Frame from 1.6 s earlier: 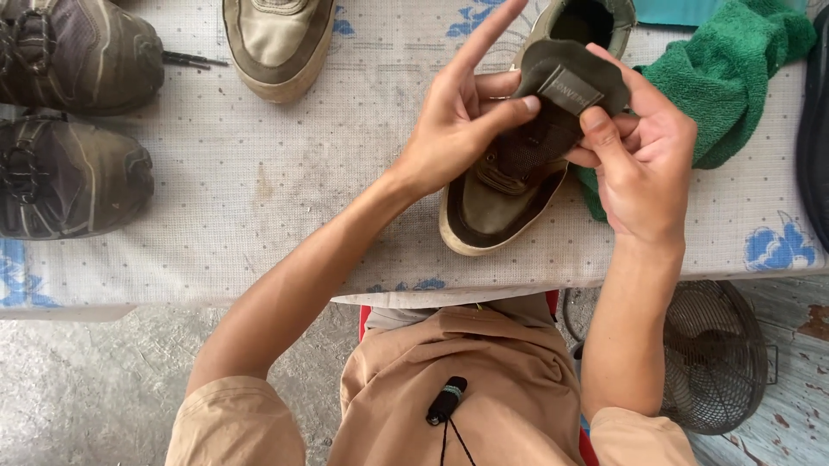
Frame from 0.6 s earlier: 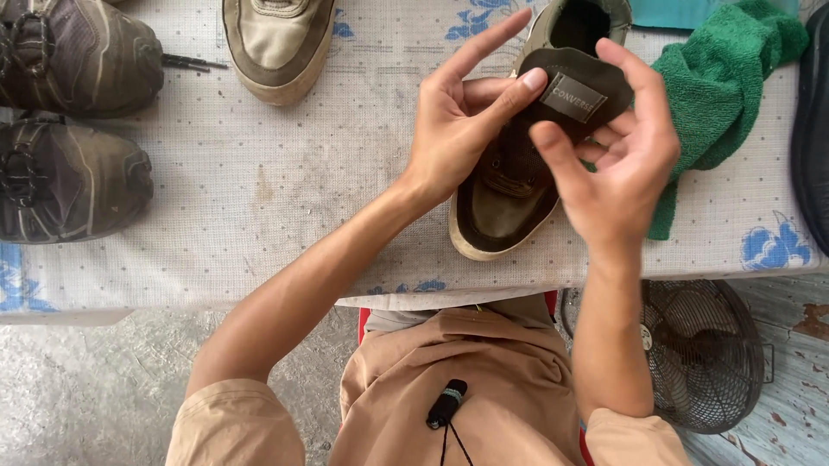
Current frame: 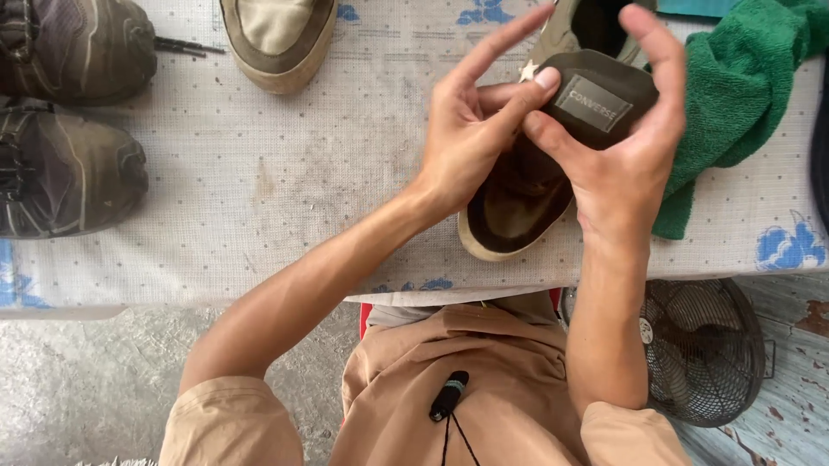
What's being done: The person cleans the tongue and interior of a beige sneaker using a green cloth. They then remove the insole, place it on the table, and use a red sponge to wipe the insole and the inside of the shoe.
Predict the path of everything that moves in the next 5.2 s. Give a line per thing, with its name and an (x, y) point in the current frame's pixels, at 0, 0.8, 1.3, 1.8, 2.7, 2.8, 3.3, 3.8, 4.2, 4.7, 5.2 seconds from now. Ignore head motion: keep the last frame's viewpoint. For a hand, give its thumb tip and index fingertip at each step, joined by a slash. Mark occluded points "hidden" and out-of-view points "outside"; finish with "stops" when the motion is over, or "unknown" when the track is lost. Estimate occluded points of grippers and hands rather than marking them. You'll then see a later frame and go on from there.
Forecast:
unlaced beige and olive sneaker: (551, 123) (556, 132) (565, 128) (567, 128) (574, 119) (579, 118) (572, 127) (545, 134) (497, 150) stops
left hand: (549, 78)/(536, 1) (549, 80)/(537, 7) (555, 79)/(542, 0) (585, 118)/(545, 16) (510, 28)/outside (532, 40)/outside (570, 126)/(567, 48) (481, 105)/(521, 65) (462, 108)/(523, 88) (429, 223)/(380, 210) (406, 186)/(298, 95)
right hand: (530, 110)/(635, 14) (569, 130)/(628, 9) (581, 114)/(603, 75) (633, 105)/(620, 106) (611, 236)/(601, 231) (605, 280)/(584, 247) (550, 220)/(544, 163) (537, 215)/(538, 138) (526, 166)/(511, 160) (520, 157)/(500, 152) (515, 159)/(497, 151)

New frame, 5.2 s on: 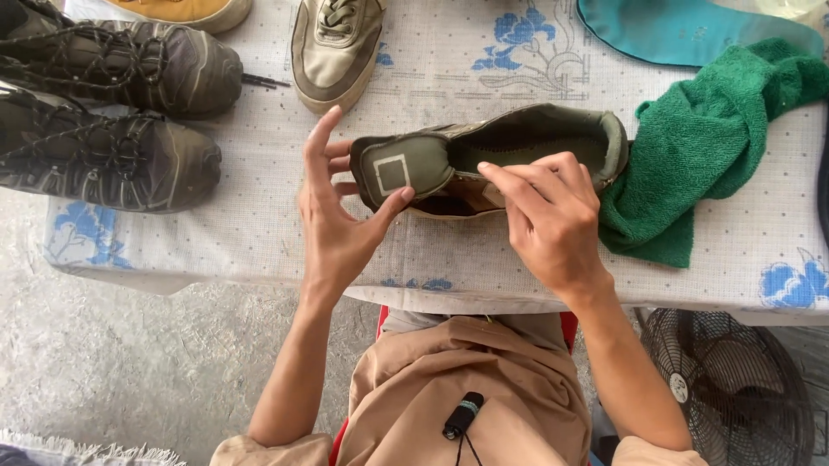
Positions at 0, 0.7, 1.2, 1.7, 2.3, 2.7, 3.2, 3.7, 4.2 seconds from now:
unlaced beige and olive sneaker: (486, 163) (472, 169) (484, 185) (483, 186) (478, 148) (484, 123) (504, 122) stops
left hand: (410, 189)/(333, 113) (421, 118)/(416, 84) (468, 155)/(399, 66) (455, 171)/(431, 90) (419, 82)/(411, 114) (438, 59)/(438, 51) (468, 117)/(500, 34) (500, 115)/(498, 46) (479, 141)/(500, 73)
right hand: (503, 174)/(485, 165) (446, 240)/(448, 197) (527, 165)/(526, 143) (534, 150)/(537, 138) (525, 106)/(522, 106) (527, 74)/(524, 60) (542, 53)/(537, 38) (565, 175)/(582, 134) (564, 169)/(580, 125)

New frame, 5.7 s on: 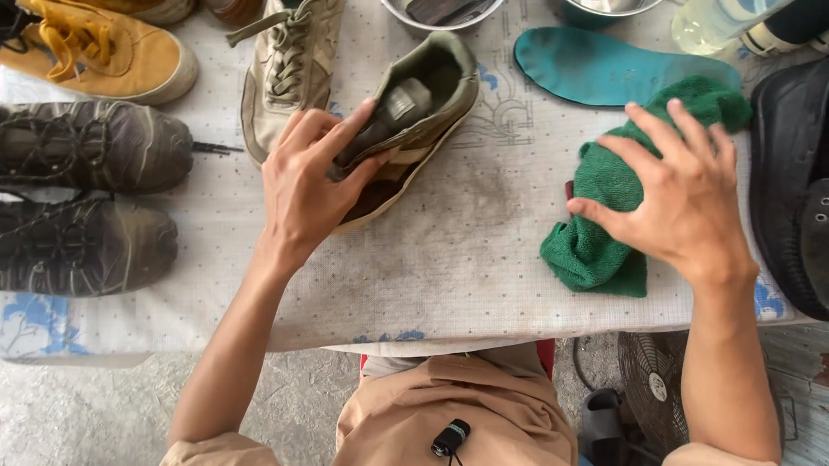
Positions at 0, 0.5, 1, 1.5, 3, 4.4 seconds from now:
green cloth: (628, 194) (650, 211) (745, 239) (800, 261) (718, 214) (718, 214)
red brush with black bristles: (573, 193) (573, 193) (573, 193) (676, 216) outside outside
left hand: (383, 152)/(368, 102) (388, 153)/(369, 104) (454, 180)/(450, 119) (639, 229)/(698, 157) (545, 257)/(559, 200) (540, 251)/(550, 202)
right hand: (568, 209)/(606, 143) (691, 158)/(710, 140) outside (827, 216)/outside outside outside

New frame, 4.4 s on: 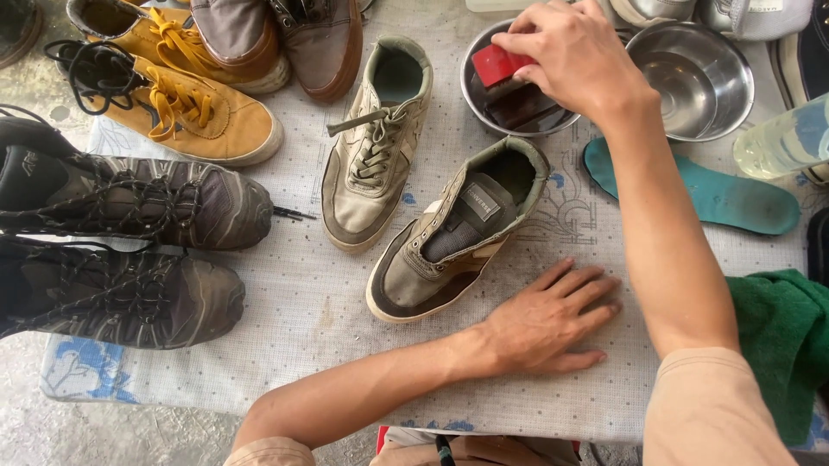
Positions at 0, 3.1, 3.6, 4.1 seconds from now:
red brush with black bristles: (501, 63) hidden (532, 34) (560, 25)
left hand: (602, 359)/(613, 308) (589, 314)/(611, 261) (590, 314)/(610, 261) (589, 312)/(598, 267)

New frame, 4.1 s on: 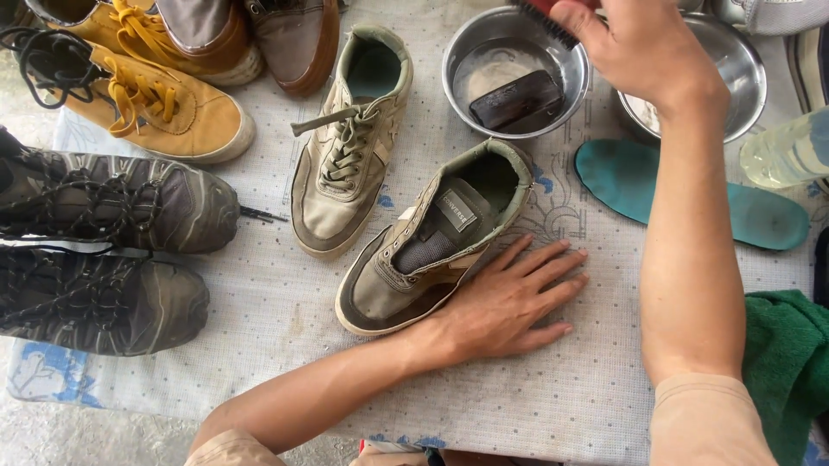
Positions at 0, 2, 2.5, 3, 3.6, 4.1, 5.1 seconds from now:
red brush with black bristles: (551, 16) hidden hidden (505, 34) (503, 33) (504, 42) (522, 21)
teal insole: (692, 197) (548, 378) (573, 332) (563, 331) (560, 321) stops
left hand: (569, 330)/(582, 281) (580, 234)/(590, 208) (556, 449)/(584, 357) (525, 449)/(574, 351) (506, 440)/(566, 357) (505, 437)/(562, 358) (520, 412)/(559, 357)

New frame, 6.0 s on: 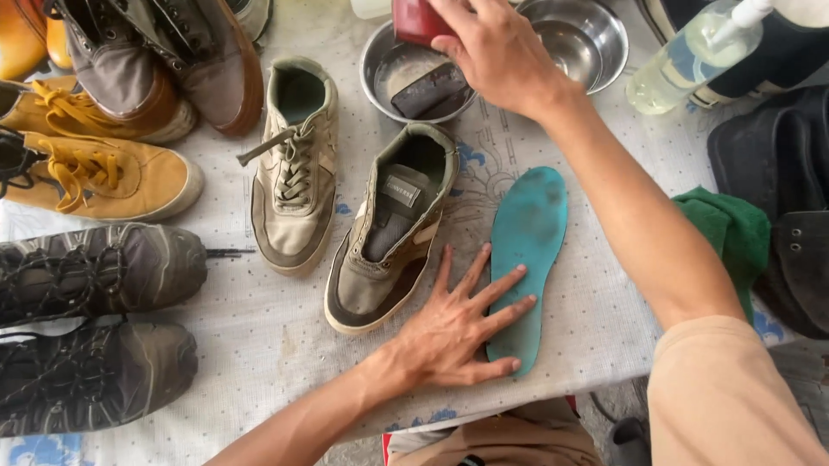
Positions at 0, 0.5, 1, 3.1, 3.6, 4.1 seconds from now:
red brush with black bristles: (421, 19) (422, 62) (417, 15) hidden (431, 48) (561, 24)
left hand: (518, 369)/(536, 300) (513, 388)/(538, 297) (513, 386)/(536, 297) (512, 386)/(530, 295) (516, 358)/(535, 297) (517, 358)/(535, 296)
right hand: (437, 50)/(424, 8) (438, 61)/(422, 30) (439, 47)/(420, 12) unknown

